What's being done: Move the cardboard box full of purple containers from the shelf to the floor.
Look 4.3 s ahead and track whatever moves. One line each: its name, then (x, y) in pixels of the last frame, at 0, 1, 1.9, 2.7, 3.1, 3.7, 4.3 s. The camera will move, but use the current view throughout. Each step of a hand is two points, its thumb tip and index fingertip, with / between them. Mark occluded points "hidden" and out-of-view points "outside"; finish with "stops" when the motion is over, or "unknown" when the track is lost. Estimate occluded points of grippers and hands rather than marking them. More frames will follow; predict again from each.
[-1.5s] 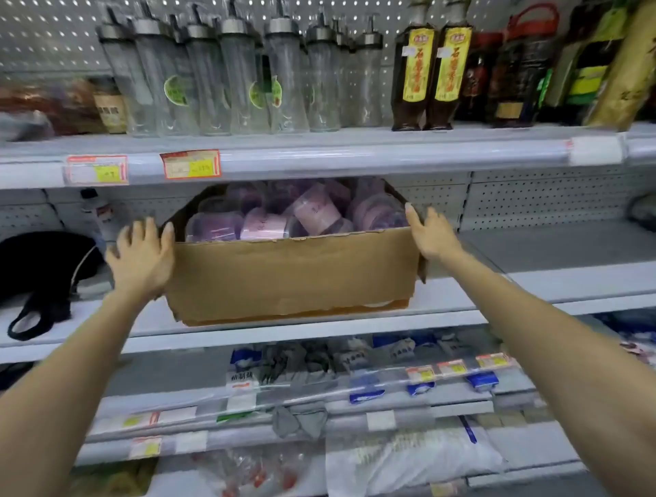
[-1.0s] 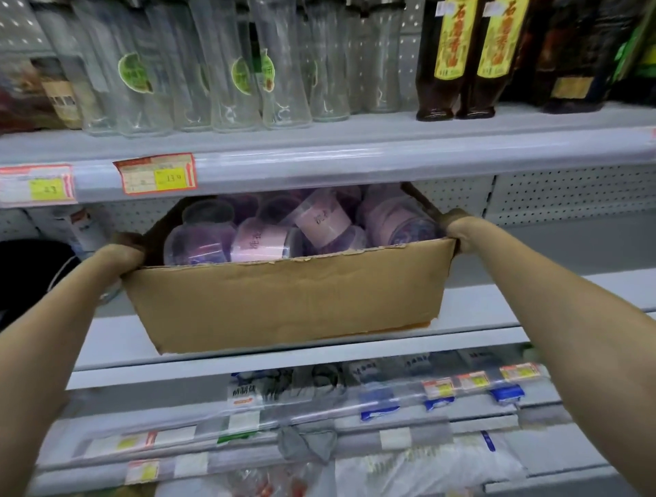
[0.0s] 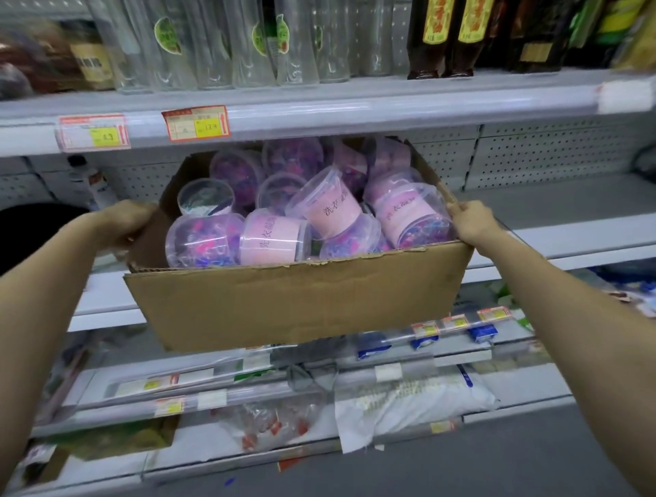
open cardboard box of purple tubs: (297, 251) (297, 259) (295, 266) (300, 265) (306, 300) (310, 435) outside
left hand: (160, 215)/(160, 234) (156, 214)/(151, 216) (164, 231)/(161, 234) (150, 242)/(152, 250) (152, 279)/(155, 283) (143, 379)/(140, 388) (222, 473)/(226, 479)
right hand: (450, 202)/(448, 218) (438, 180)/(435, 187) (436, 199)/(433, 198) (433, 201)/(437, 207) (448, 245)/(457, 250) (508, 405)/(507, 392) outside

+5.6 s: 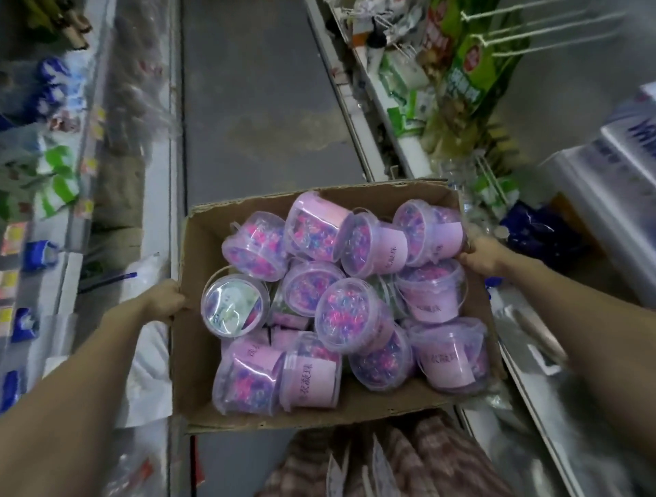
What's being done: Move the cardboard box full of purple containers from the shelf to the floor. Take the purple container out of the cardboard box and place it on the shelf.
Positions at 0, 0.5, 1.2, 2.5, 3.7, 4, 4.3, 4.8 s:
open cardboard box of purple tubs: (333, 307) (353, 325) (349, 450) (387, 406) (399, 391) (406, 389) stops
purple laundry pod tub with pink label: (318, 226) (318, 226) (318, 226) (318, 226) (318, 226) (318, 226) (318, 226) (425, 371)
left hand: (188, 308)/(189, 312) (242, 258)/(237, 263) (305, 304)/(301, 309) (358, 331)/(355, 329) (371, 323)/(369, 319) (377, 324)/(374, 321) (379, 328)/(378, 322) (389, 332)/(398, 317)
right hand: (452, 259)/(452, 247) (508, 328)/(514, 325) outside (422, 487)/(422, 490) (434, 467)/(438, 474) (439, 455)/(456, 460) (437, 383)/(449, 385) (441, 374)/(443, 377)

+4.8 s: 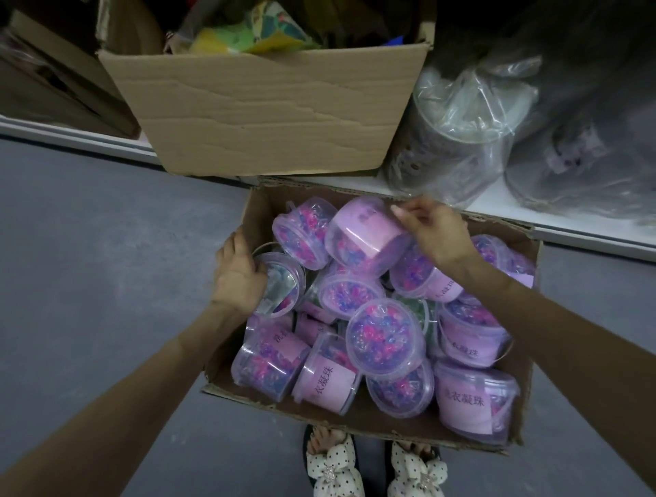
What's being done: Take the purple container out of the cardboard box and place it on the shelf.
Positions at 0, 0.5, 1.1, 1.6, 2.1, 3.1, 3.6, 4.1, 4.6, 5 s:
purple laundry pod tub with pink label: (367, 236) (357, 230) (361, 238) (342, 257) (304, 307) (210, 155) hidden hidden hidden hidden
purple laundry pod tub with pink label: (385, 339) (385, 339) (385, 339) (385, 339) (381, 333) (483, 190) hidden hidden hidden hidden
left hand: (258, 263)/(240, 226) (292, 272)/(264, 227) (361, 315)/(315, 194) (353, 321)/(314, 213) (289, 367)/(287, 278) (106, 314)/outside unknown
right hand: (389, 207)/(394, 206) (364, 221)/(389, 225) (368, 276)/(375, 251) (382, 278)/(383, 257) (379, 391)/(416, 317) (513, 178)/(502, 113) unknown

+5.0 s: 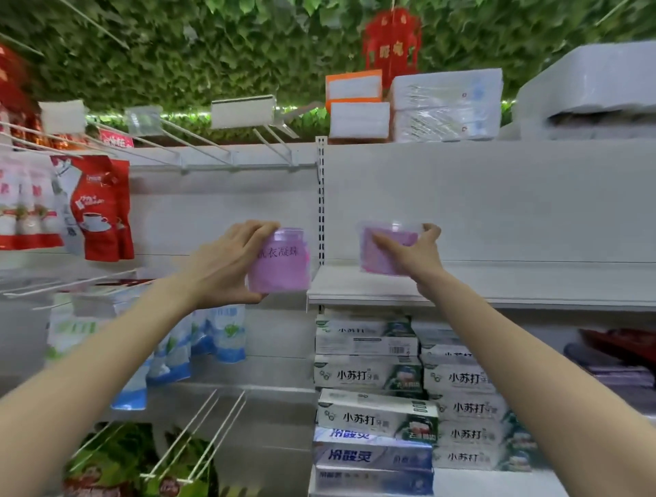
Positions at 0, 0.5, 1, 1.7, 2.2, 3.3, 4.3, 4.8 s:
purple laundry pod tub with pink label: (279, 260) (266, 245) (274, 256) (328, 240) (372, 256) (366, 269) hidden hidden
purple laundry pod tub with pink label: (390, 249) (355, 258) (343, 252) (339, 253) (335, 254) (335, 254) hidden hidden
left hand: (266, 300)/(278, 229) (251, 286)/(262, 218) (259, 292)/(269, 227) (311, 276)/(314, 208) (315, 283)/(303, 220) (338, 334)/(325, 294) outside outside
right hand: (374, 234)/(417, 223) (344, 252)/(370, 237) (335, 250)/(359, 236) (329, 228)/(345, 202) (368, 252)/(384, 232) (429, 329)/(444, 290) outside outside

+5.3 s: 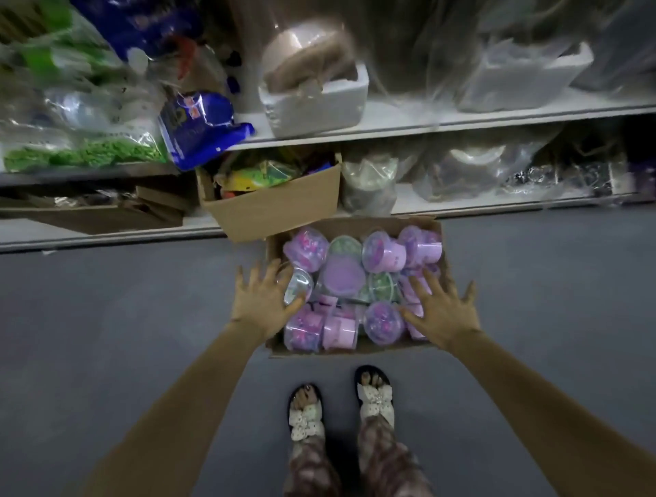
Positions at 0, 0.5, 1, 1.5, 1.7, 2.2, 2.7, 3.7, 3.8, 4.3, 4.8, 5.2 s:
purple laundry pod tub with pink label: (383, 252) (383, 252) (383, 252) (374, 251) (362, 255) (339, 265) (338, 268) (336, 261) (335, 258) (301, 204) hidden hidden
purple laundry pod tub with pink label: (420, 246) (420, 246) (420, 246) (420, 246) (420, 246) (420, 246) (418, 247) (410, 252) (411, 248) (432, 191) hidden hidden
left hand: (306, 290)/(290, 260) (318, 299)/(312, 272) (330, 277)/(323, 257) (328, 240)/(321, 235) (333, 234)/(336, 238) (347, 265)/(326, 255) (340, 266)/(326, 261) (343, 265)/(334, 254) (347, 268)/(335, 253) (318, 221)/(305, 192) unknown
right hand: (395, 306)/(410, 270) (374, 298)/(386, 259) (376, 267)/(380, 227) (367, 250)/(387, 238) (359, 252)/(373, 241) (362, 248)/(352, 249) (409, 283)/(410, 235) (398, 248)/(424, 231) (401, 243)/(425, 231) (422, 178)/(455, 154) unknown

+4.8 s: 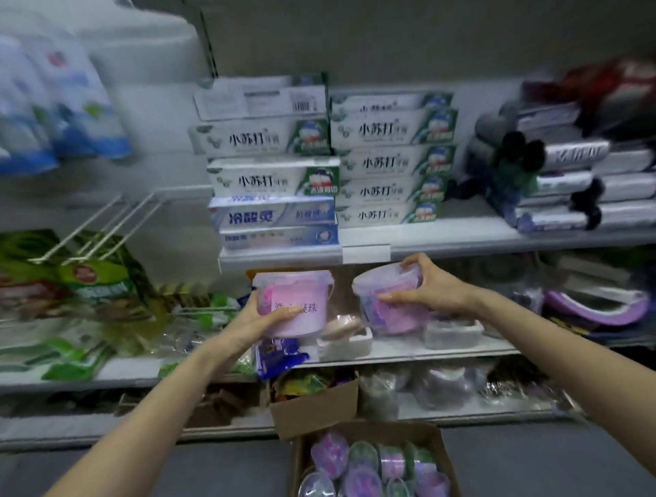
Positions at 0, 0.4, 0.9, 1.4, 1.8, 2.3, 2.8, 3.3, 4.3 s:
purple laundry pod tub with pink label: (293, 302) (207, 156) outside outside outside outside outside outside outside
purple laundry pod tub with pink label: (392, 298) (381, 134) outside outside outside outside outside stops
left hand: (303, 314)/(295, 289) (199, 141)/(215, 132) outside outside outside outside outside outside outside
right hand: (381, 297)/(398, 267) (365, 135)/(394, 98) outside outside outside outside outside outside outside

